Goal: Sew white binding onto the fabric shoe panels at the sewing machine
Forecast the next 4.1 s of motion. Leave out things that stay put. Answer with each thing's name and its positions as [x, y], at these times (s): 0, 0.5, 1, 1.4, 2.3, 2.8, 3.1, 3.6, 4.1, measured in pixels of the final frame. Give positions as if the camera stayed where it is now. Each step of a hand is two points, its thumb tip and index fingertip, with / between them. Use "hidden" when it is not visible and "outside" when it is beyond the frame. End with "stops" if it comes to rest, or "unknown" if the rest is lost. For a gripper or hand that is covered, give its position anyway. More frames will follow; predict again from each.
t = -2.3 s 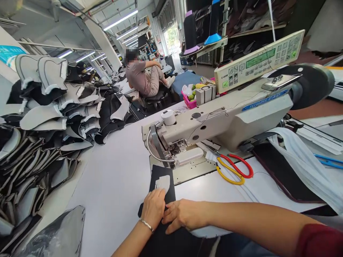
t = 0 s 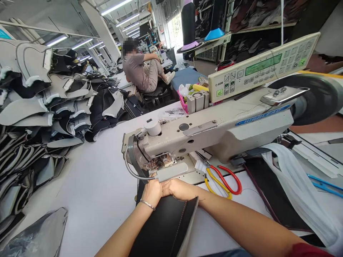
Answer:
black curved fabric panel: [166, 223] [168, 225] [156, 214] [145, 206] [127, 171] [135, 175] [135, 170] [123, 192] [124, 197]
left hand: [160, 182]/[164, 180] [157, 189]/[164, 188] [159, 179]/[164, 177] [154, 176]/[158, 176] [155, 177]/[162, 176] [155, 175]/[160, 174] unknown

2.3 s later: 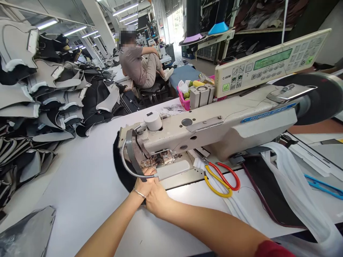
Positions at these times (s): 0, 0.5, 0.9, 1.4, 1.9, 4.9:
black curved fabric panel: [122, 168] [130, 172] [130, 167] [118, 190] [118, 195] [124, 195]
right hand: [142, 201]/[138, 184] [140, 191]/[134, 179] [138, 193]/[134, 180] [165, 203]/[151, 201] [162, 200]/[151, 198] unknown

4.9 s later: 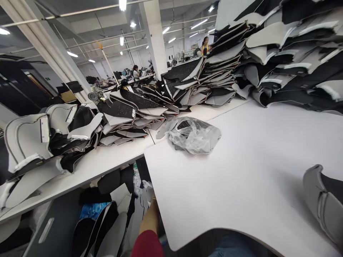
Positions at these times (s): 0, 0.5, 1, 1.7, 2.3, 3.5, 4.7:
black curved fabric panel: [326, 203] outside outside outside outside outside outside
grey rounded fabric panel with black face: hidden [133, 194] outside outside outside outside outside

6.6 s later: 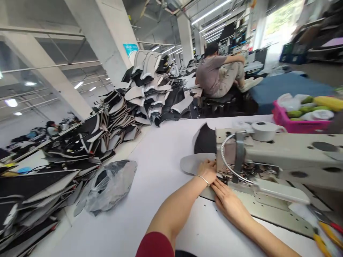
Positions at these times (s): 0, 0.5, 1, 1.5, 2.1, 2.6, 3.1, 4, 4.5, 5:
black curved fabric panel: [205, 141] [191, 161] [194, 164] [194, 164] [191, 165] [191, 166] [188, 168] [193, 165] [192, 164] [195, 163]
grey rounded fabric panel with black face: [194, 163] [181, 192] [189, 193] [189, 193] [186, 196] [189, 204] [191, 213] [204, 214] [204, 211] [200, 195]
white binding strip: hidden hidden outside outside [265, 253] [266, 252] [260, 251] [261, 245] [267, 248] [259, 234]
left hand: [217, 170]/[221, 169] [198, 196]/[208, 190] [278, 247]/[279, 251] [238, 206]/[250, 223] [205, 192]/[213, 185] [210, 194]/[216, 189] [207, 201]/[217, 190] [224, 197]/[228, 183] [225, 197]/[229, 184] [223, 196]/[230, 188]
right hand: [217, 194]/[210, 185] outside outside [243, 228]/[239, 225] [224, 197]/[221, 194] [224, 196]/[220, 192] [221, 194]/[217, 191] [234, 195]/[232, 197] [237, 193]/[237, 200] [241, 198]/[236, 193]

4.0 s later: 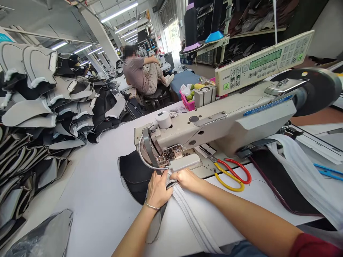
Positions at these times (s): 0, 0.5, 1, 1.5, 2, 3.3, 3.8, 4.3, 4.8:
black curved fabric panel: [134, 175] [134, 174] [136, 171] [136, 163] stops
grey rounded fabric panel with black face: [156, 218] [157, 213] [150, 199] [143, 195] [147, 197] [147, 197] [147, 197] [147, 196] [144, 194]
white binding strip: [190, 214] [193, 213] [188, 204] [193, 204] [173, 224] [165, 217] [194, 188] [307, 183] [307, 183]
red and yellow scissors: [227, 171] [227, 171] [227, 171] [227, 171] [223, 170] [187, 181] [210, 193] [232, 169] [229, 172]
left hand: [168, 186]/[168, 171] [169, 185]/[169, 171] [166, 186]/[169, 176] [169, 193]/[173, 192] [172, 187]/[173, 189] [164, 186]/[168, 190] [202, 172]/[201, 176] [171, 197]/[174, 188] [163, 188]/[170, 181]
right hand: [174, 178]/[173, 181] [175, 176]/[177, 181] [177, 179]/[174, 176] [182, 197]/[179, 191] [236, 176]/[228, 172] [189, 188]/[181, 189] [218, 196]/[206, 180] [215, 178]/[204, 176] [175, 177]/[173, 178]

